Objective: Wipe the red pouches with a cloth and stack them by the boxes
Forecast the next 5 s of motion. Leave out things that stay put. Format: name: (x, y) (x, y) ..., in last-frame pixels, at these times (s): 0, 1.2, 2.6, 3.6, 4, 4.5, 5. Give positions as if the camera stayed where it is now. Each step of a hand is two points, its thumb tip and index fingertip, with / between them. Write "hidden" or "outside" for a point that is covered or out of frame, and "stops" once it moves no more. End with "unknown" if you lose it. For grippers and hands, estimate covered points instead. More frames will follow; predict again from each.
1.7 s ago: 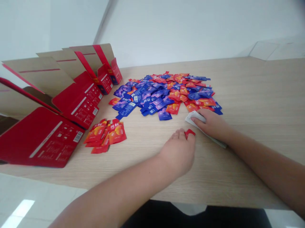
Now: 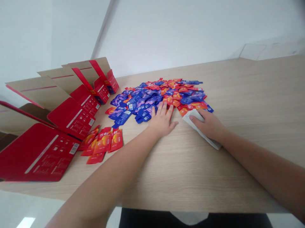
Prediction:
white cloth: (194, 118) (193, 118) hidden (181, 156) (180, 158) (183, 138) (185, 149)
red pouch: hidden (170, 87) (179, 145) (178, 140) (179, 143) (182, 150) (181, 151)
left hand: (176, 122)/(171, 106) (171, 91)/(170, 89) (188, 167)/(176, 128) (186, 171)/(178, 125) (184, 169)/(179, 129) (188, 172)/(179, 129) (187, 173)/(178, 131)

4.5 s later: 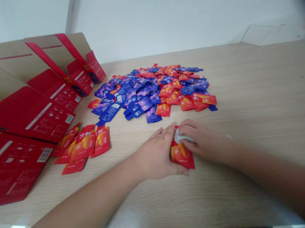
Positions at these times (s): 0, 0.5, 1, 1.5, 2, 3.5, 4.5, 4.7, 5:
white cloth: (183, 137) (186, 151) (183, 146) (184, 136) (182, 141) (185, 129) (185, 129) (185, 129) (183, 151)
red pouch: (182, 152) (181, 153) (181, 153) (181, 151) (182, 151) (182, 148) (183, 147) (182, 147) (179, 143)
left hand: (189, 178)/(178, 126) (188, 179)/(177, 128) (188, 179)/(177, 128) (188, 178)/(176, 128) (187, 174)/(177, 129) (186, 172)/(175, 128) (188, 163)/(175, 127) (185, 161)/(173, 125) (186, 162)/(172, 126)
right hand: (183, 141)/(179, 139) (189, 157)/(181, 153) (186, 150)/(177, 149) (187, 141)/(179, 137) (185, 145)/(176, 143) (187, 136)/(181, 131) (188, 134)/(180, 131) (189, 136)/(180, 132) (190, 155)/(181, 158)

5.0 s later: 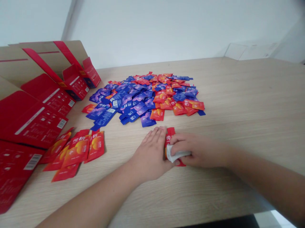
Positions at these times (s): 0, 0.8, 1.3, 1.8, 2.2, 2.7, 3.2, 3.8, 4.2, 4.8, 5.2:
white cloth: (175, 153) (179, 132) (176, 144) (189, 122) (179, 156) (181, 131) (181, 153) (182, 143) (181, 143) (179, 151) (181, 145)
red pouch: (172, 146) (175, 148) (174, 150) (175, 147) (173, 146) (176, 150) (176, 154) (177, 154) stops
left hand: (178, 163)/(165, 130) (179, 162)/(166, 131) (180, 163)/(167, 131) (180, 164)/(167, 132) (179, 168)/(167, 133) (178, 165)/(172, 131) (179, 170)/(172, 134) (180, 172)/(170, 134) (176, 177)/(172, 136) (182, 178)/(173, 135) (180, 170)/(171, 133)
right hand: (182, 156)/(174, 159) (182, 137)/(174, 133) (180, 147)/(171, 146) (188, 126)/(182, 120) (184, 162)/(177, 166) (182, 136)/(175, 133) (186, 156)/(176, 156) (185, 148)/(176, 146) (184, 147)/(175, 144) (184, 155)/(175, 155) (183, 147)/(173, 145)

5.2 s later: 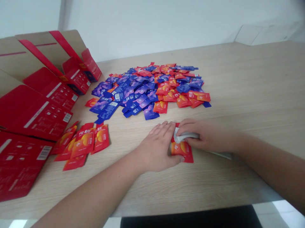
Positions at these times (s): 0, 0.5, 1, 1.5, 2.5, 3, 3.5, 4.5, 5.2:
white cloth: (184, 136) (184, 133) (179, 138) (184, 119) (187, 116) (180, 131) (178, 132) (178, 129) (179, 150)
red pouch: (182, 147) (180, 147) (179, 146) (180, 143) (169, 145) (170, 151) (170, 149) (171, 147) (172, 141)
left hand: (183, 160)/(174, 124) (182, 161)/(172, 122) (183, 157)/(173, 123) (186, 163)/(188, 145) (162, 140)/(171, 135) (178, 160)/(165, 121) (178, 159)/(173, 121) (177, 161)/(170, 122) (180, 160)/(174, 122)
right hand: (186, 139)/(177, 137) (188, 137)/(176, 133) (182, 141)/(173, 142) (182, 120)/(177, 117) (183, 116)/(180, 112) (181, 136)/(172, 132) (179, 136)/(171, 135) (178, 132)/(171, 132) (181, 154)/(172, 158)

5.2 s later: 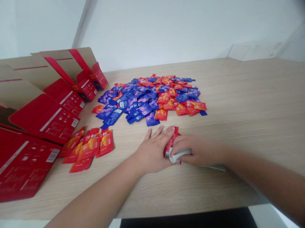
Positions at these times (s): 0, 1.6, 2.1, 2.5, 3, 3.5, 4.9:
white cloth: (178, 155) (184, 126) (183, 127) (187, 124) (187, 123) (187, 123) hidden
red pouch: (172, 145) (94, 142) (91, 136) (94, 147) stops
red pouch: hidden hidden hidden hidden (169, 99) (168, 95) (184, 129)
left hand: (180, 165)/(174, 129) (92, 139)/(93, 132) (100, 144)/(100, 134) (165, 130)/(163, 117) (172, 106)/(168, 101) (167, 97)/(165, 95) (185, 138)/(180, 129)
right hand: (180, 159)/(172, 162) (181, 127)/(177, 126) (182, 129)/(178, 126) (185, 126)/(181, 121) (186, 125)/(182, 121) (186, 125)/(182, 120) (165, 78)/(166, 75)

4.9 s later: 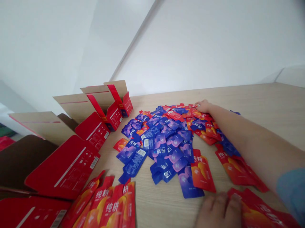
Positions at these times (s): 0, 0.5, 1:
bunch of red and blue pouches: (203, 115) (203, 122) hidden
left hand: outside/(235, 199) outside/(238, 199) outside/(257, 223)
right hand: (197, 106)/(197, 102) (192, 115)/(190, 112) unknown

